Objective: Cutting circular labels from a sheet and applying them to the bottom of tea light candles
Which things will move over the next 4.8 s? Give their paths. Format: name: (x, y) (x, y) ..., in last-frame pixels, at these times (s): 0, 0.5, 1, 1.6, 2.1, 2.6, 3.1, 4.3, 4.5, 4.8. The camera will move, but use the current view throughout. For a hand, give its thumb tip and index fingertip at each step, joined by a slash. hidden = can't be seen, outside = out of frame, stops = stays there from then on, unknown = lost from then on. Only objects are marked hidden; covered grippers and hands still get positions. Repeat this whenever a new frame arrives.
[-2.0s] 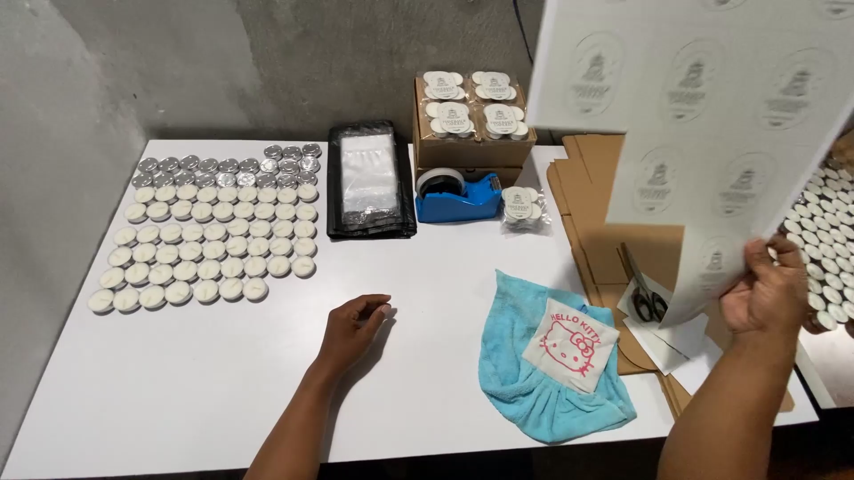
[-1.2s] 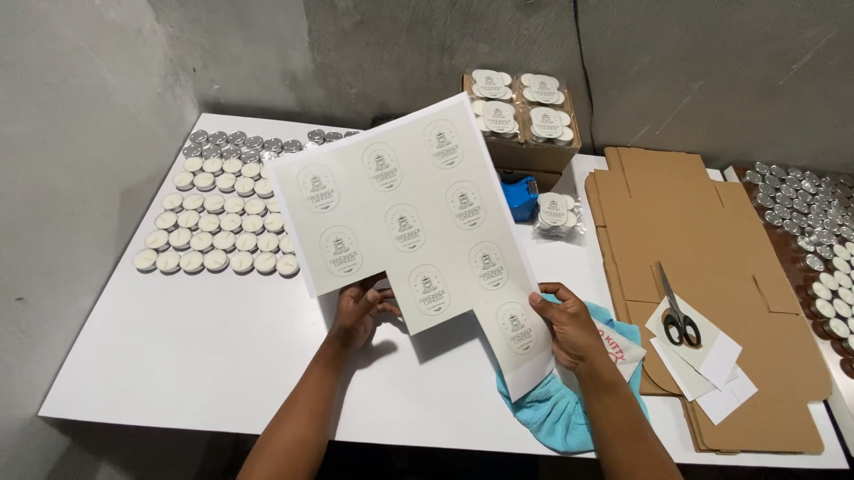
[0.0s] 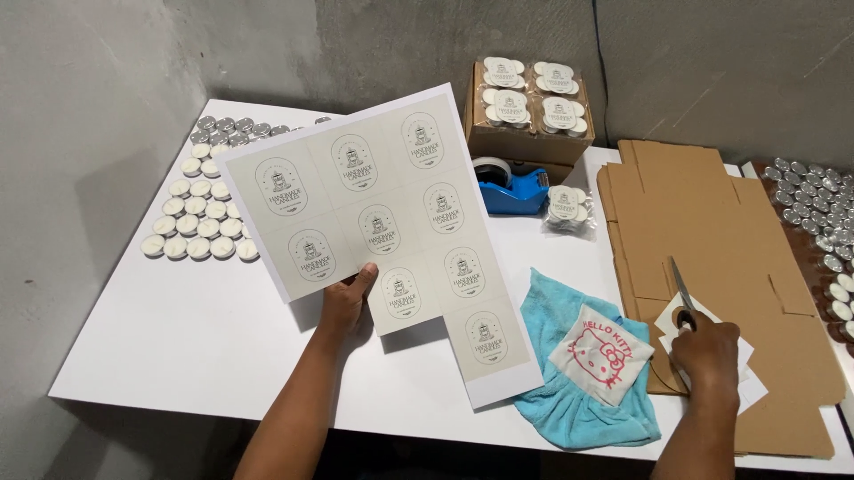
printed label sheet: (378, 227) (384, 230) (367, 215) (336, 225) (341, 232) (357, 245) (356, 250) (375, 263) (376, 263) (387, 272)
black-handled scissors: (686, 300) (682, 301) (652, 276) (563, 276) (489, 296) (477, 289) (477, 289) (497, 276) (495, 275) (518, 266)
left hand: (373, 265)/(376, 258) (379, 270)/(366, 299) (378, 261)/(352, 302) (367, 267)/(352, 261) (386, 269)/(381, 250) (395, 277)/(397, 262) (400, 281)/(400, 267) (428, 298)/(411, 272) (426, 299)/(406, 275) (439, 306)/(429, 282)
right hand: (697, 334)/(673, 327) (681, 322)/(684, 317) (645, 304)/(651, 285) (536, 305)/(548, 282) (478, 316)/(477, 296) (471, 309)/(464, 294) (470, 311)/(463, 296) (478, 296)/(477, 287) (477, 295)/(477, 288) (499, 285)/(490, 270)

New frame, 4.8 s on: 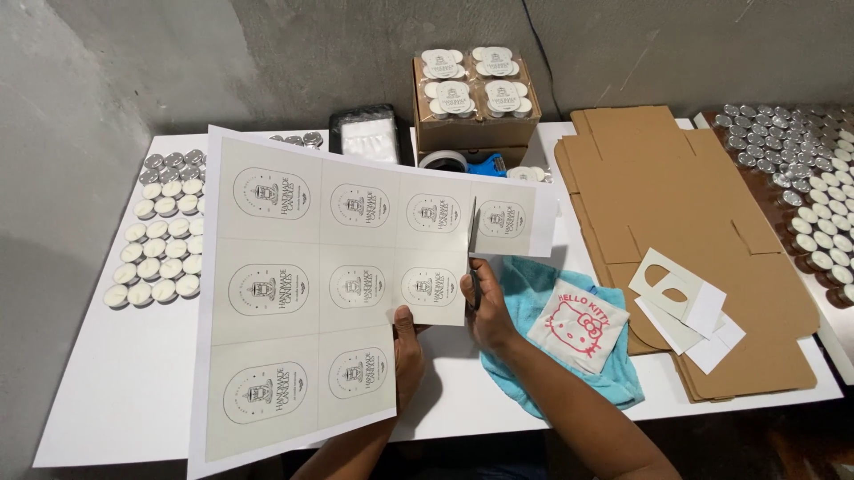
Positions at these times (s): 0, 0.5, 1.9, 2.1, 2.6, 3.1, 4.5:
printed label sheet: (350, 283) (348, 281) (360, 288) (359, 287) (341, 285) (318, 259) (385, 238)
black-handled scissors: (472, 256) (470, 254) (493, 244) (491, 244) (488, 243) (514, 245) (504, 313)
left hand: (406, 308)/(395, 285) (407, 309)/(391, 299) (415, 317)/(406, 303) (420, 316)/(409, 316) (426, 314)/(419, 325) (383, 298)/(359, 282) (380, 276)/(380, 274)
right hand: (464, 276)/(456, 262) (459, 276)/(455, 266) (479, 262)/(488, 283) (474, 266)/(481, 273) (474, 260)/(479, 258) (518, 272)/(518, 258) (487, 273)/(482, 262)

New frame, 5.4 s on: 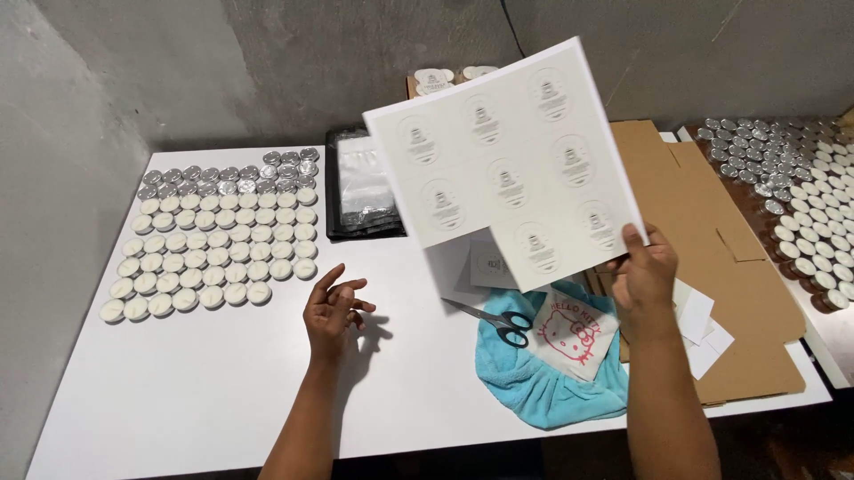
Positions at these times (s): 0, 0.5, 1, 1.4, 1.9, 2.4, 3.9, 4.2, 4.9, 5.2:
printed label sheet: (507, 173) (659, 171) (640, 210) (634, 213) stops
black-handled scissors: (496, 321) (496, 321) (496, 321) (496, 321) (496, 321) (496, 321) (480, 321) (471, 310) (419, 320) (420, 318)
single paper label piece: (495, 265) (495, 265) (495, 265) (495, 265) (471, 268) (439, 247) (361, 289) (342, 277) (334, 272) (332, 268)
left hand: (346, 290)/(341, 269) (357, 295)/(356, 279) (358, 296)/(359, 280) (364, 298)/(365, 283) (369, 299)/(369, 283) (383, 306)/(386, 290) (371, 302)/(368, 287) (367, 304)/(319, 271) (373, 300)/(358, 276) (373, 300)/(358, 276)
right hand: (629, 222)/(631, 224) (755, 238)/(768, 236) (741, 250)/(747, 254) (590, 259)/(591, 254) (529, 264)/(546, 246) (494, 266)/(498, 259) (508, 337)/(497, 316) (496, 339)/(486, 310) (431, 346)/(428, 323) (430, 346)/(430, 324)

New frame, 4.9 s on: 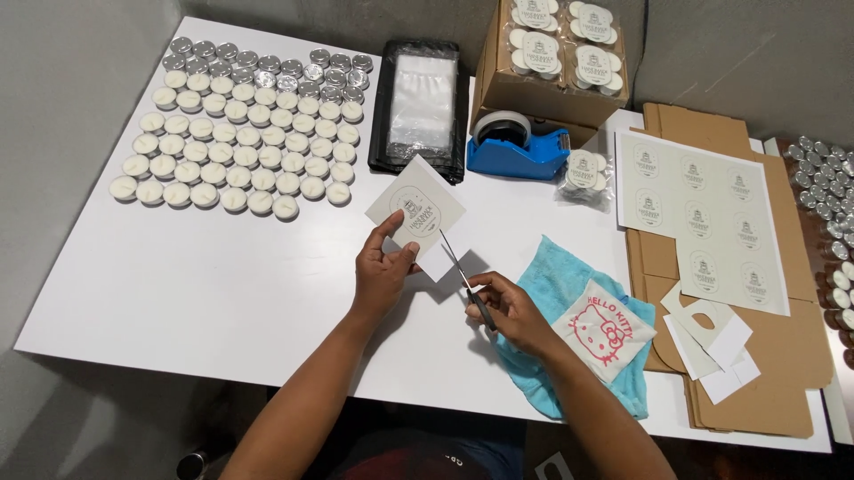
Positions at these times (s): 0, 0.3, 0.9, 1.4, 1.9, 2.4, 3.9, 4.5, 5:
black-handled scissors: (468, 284) (465, 281) (477, 270) stops
single paper label piece: (416, 216) (414, 214) (447, 231) (451, 236) (453, 237) (456, 242) (454, 245) stops
left hand: (413, 247)/(401, 217) (412, 246)/(400, 217) (434, 263)/(425, 231) (438, 267)/(430, 236) (440, 271)/(435, 238) (444, 276)/(439, 244) (429, 276)/(430, 246) stops
right hand: (467, 310)/(465, 285) (462, 309)/(465, 285) (467, 292)/(470, 276) (467, 302)/(479, 270) (472, 300)/(473, 270) (475, 295)/(473, 266) (479, 298)/(477, 270) stops

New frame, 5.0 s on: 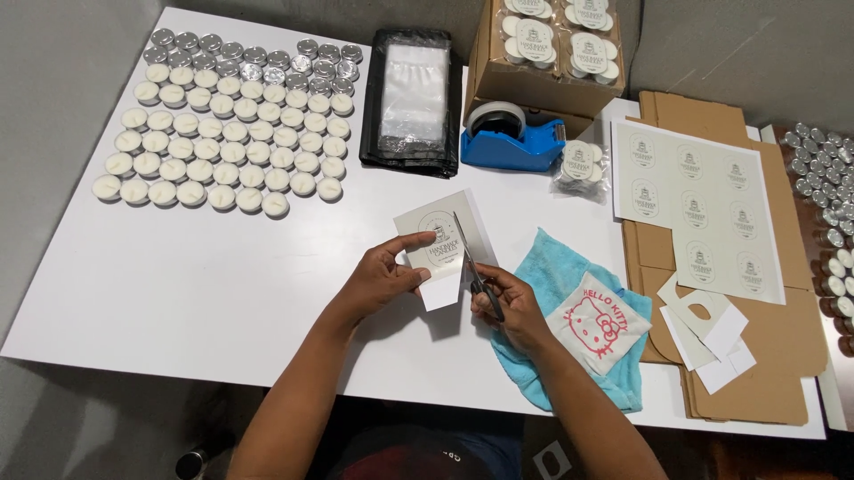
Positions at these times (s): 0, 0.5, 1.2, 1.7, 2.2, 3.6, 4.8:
single paper label piece: (443, 247) (442, 246) (447, 250) (446, 251) (448, 259) (448, 261) (446, 265)

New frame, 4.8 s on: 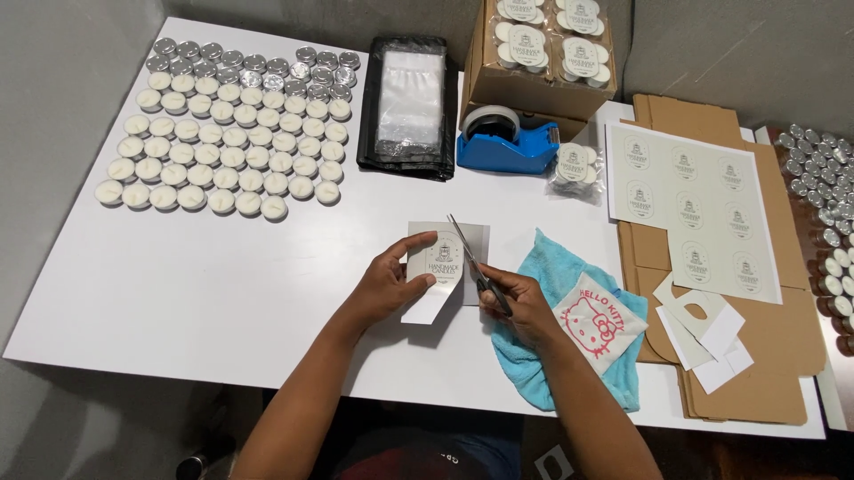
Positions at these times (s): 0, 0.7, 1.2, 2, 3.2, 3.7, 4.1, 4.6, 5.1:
single paper label piece: (443, 267) (435, 268) (434, 271) (436, 267) (431, 268) (442, 230) (422, 245) stops
left hand: (429, 284)/(432, 238) (419, 287)/(428, 241) (419, 290)/(432, 245) (415, 274)/(416, 234) (417, 286)/(421, 240) (352, 276)/(425, 225) (438, 252)/(435, 261) (442, 255)/(437, 257) (438, 261)/(431, 261)

